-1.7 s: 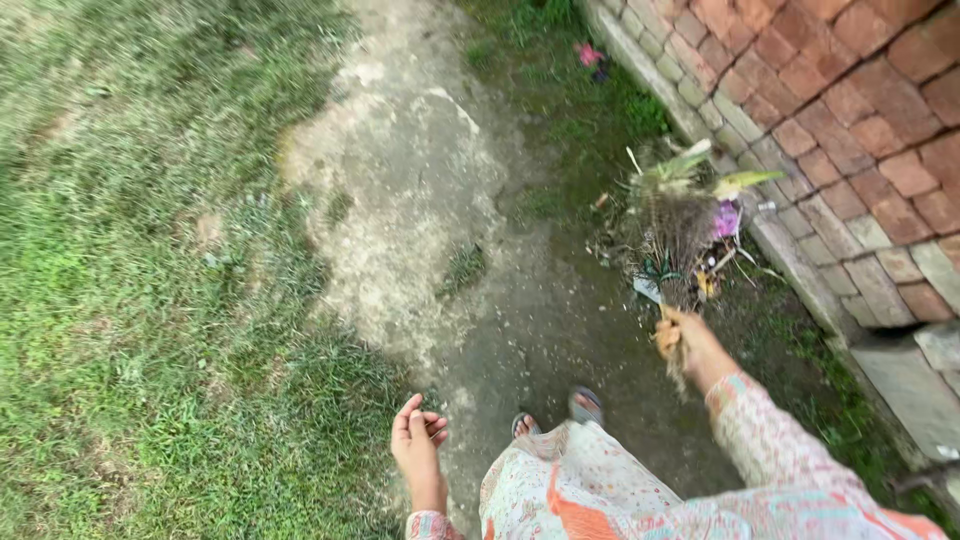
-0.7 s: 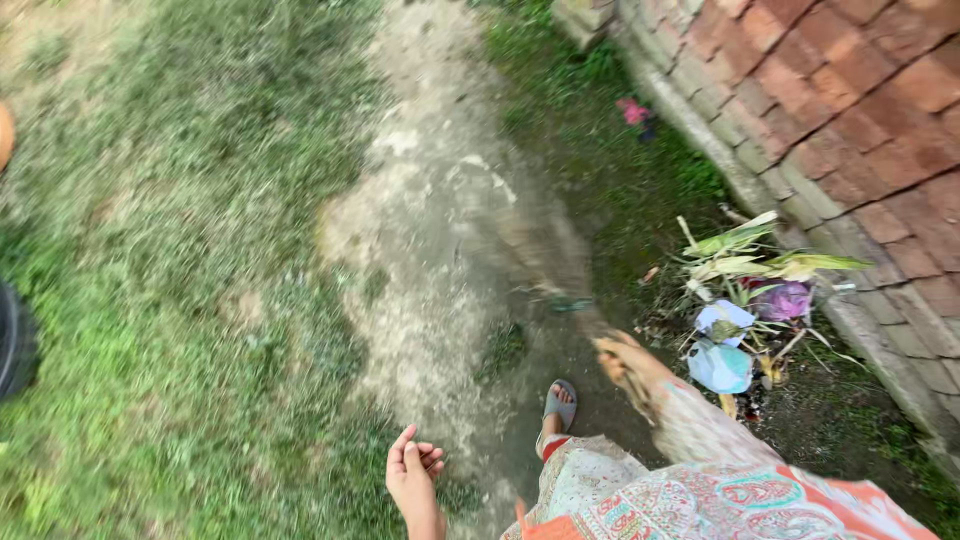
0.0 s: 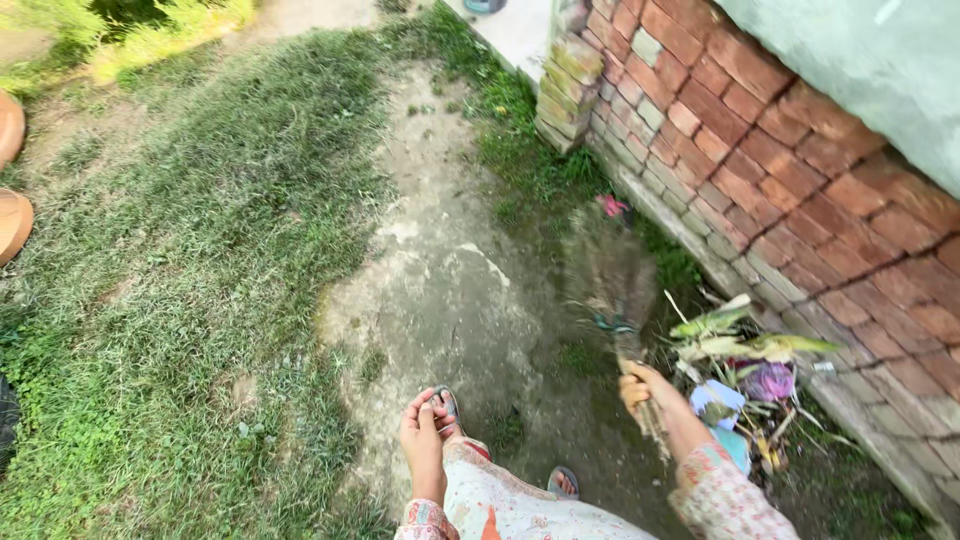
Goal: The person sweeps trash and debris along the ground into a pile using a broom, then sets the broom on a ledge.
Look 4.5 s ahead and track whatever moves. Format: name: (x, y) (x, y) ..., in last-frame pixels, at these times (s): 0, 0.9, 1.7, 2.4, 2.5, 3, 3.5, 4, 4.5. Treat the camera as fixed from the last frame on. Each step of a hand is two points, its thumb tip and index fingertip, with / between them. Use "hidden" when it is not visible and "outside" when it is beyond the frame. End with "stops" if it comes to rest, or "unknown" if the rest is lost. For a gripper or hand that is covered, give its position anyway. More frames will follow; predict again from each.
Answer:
twig broom with green binding: (617, 318) (434, 143) (350, 65) (419, 167) (398, 134) (373, 37) (455, 200) (406, 146) (512, 332)
left hand: (426, 406)/(430, 392) (273, 200)/(282, 194) (269, 54)/(279, 54) (292, 63)/(304, 66) (294, 60)/(305, 63) (258, 65)/(270, 69) (323, 58)/(334, 62) (352, 79)/(362, 85) (387, 120)/(398, 127)
right hand: (625, 358)/(631, 372) (443, 168)/(442, 177) (345, 91)/(349, 96) (381, 185)/(393, 194) (361, 156)/(381, 170) (364, 64)/(364, 67) (426, 215)/(416, 218) (377, 171)/(401, 186) (466, 342)/(484, 358)

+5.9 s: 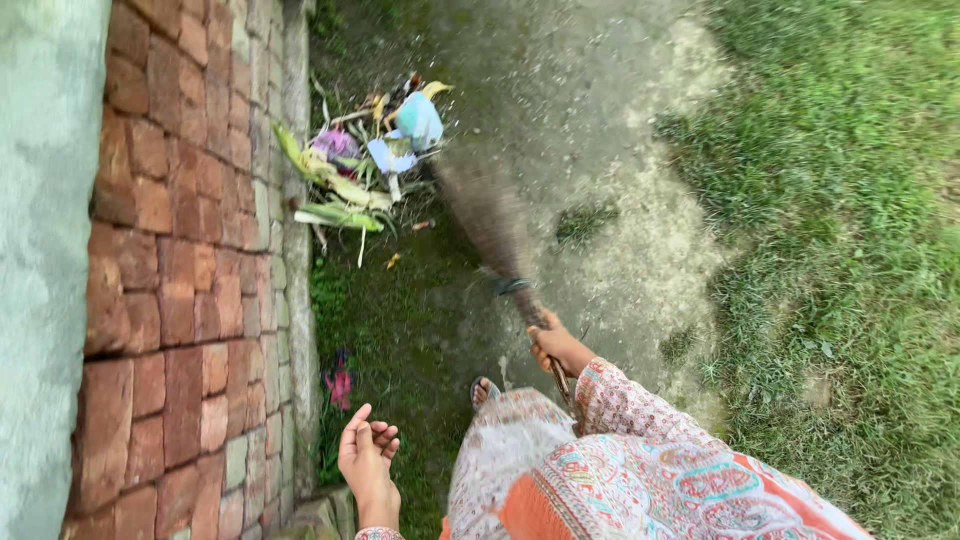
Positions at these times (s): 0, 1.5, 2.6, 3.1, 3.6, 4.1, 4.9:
twig broom with green binding: (510, 279) (541, 58) outside outside outside outside outside
left hand: (365, 422)/(369, 406) (458, 104)/(459, 100) outside outside outside outside outside
right hand: (534, 330)/(538, 315) (578, 103)/(579, 80) outside outside outside outside outside

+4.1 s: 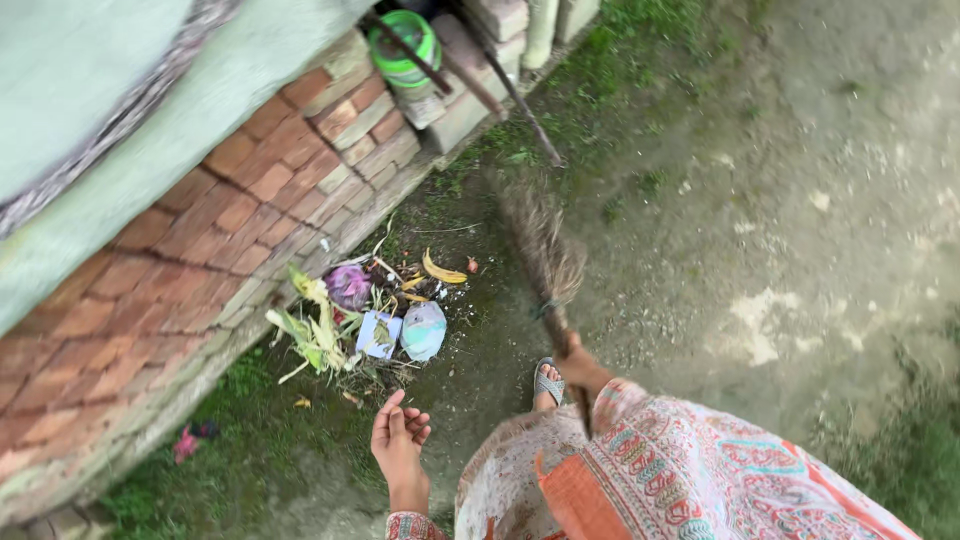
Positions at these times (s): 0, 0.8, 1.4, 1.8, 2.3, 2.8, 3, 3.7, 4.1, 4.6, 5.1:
twig broom with green binding: (549, 303) (493, 373) (379, 398) (398, 519) (438, 435) (418, 464) (399, 487) outside outside outside outside
left hand: (395, 409)/(400, 394) outside outside outside outside outside outside outside outside outside outside
right hand: (555, 352)/(566, 331) (507, 407)/(513, 393) (447, 422)/(441, 397) (473, 504)/(451, 477) (495, 423)/(478, 403) (486, 445)/(470, 417) (468, 470)/(452, 445) outside/(227, 531) outside outside outside

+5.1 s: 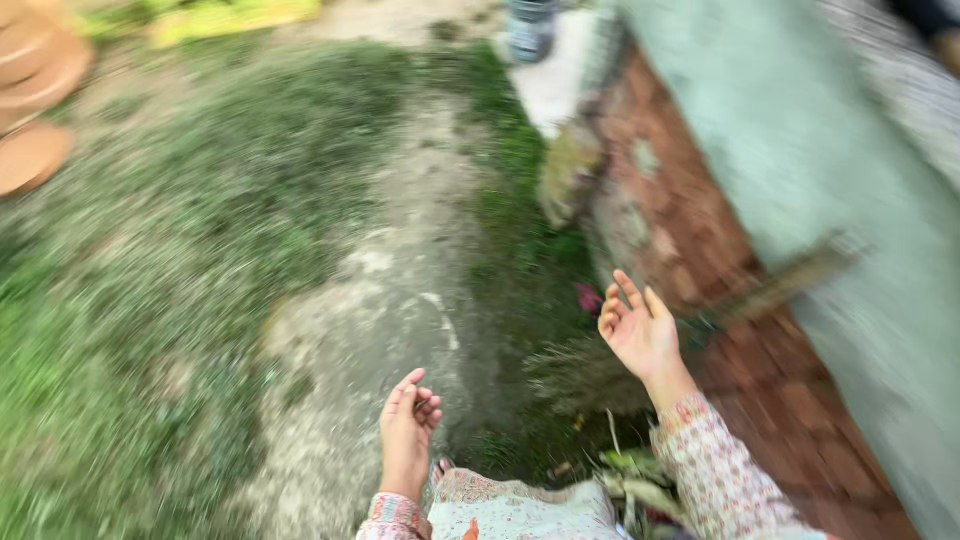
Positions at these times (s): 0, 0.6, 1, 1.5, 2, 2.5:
left hand: (412, 390)/(422, 375) (242, 509)/(245, 490) (174, 336)/(181, 323) (37, 228)/(50, 222) outside outside
right hand: (647, 288)/(618, 275) (454, 287)/(432, 287) (356, 183)/(336, 186) (241, 102)/(225, 104) (107, 60)/(94, 63) (12, 67)/outside

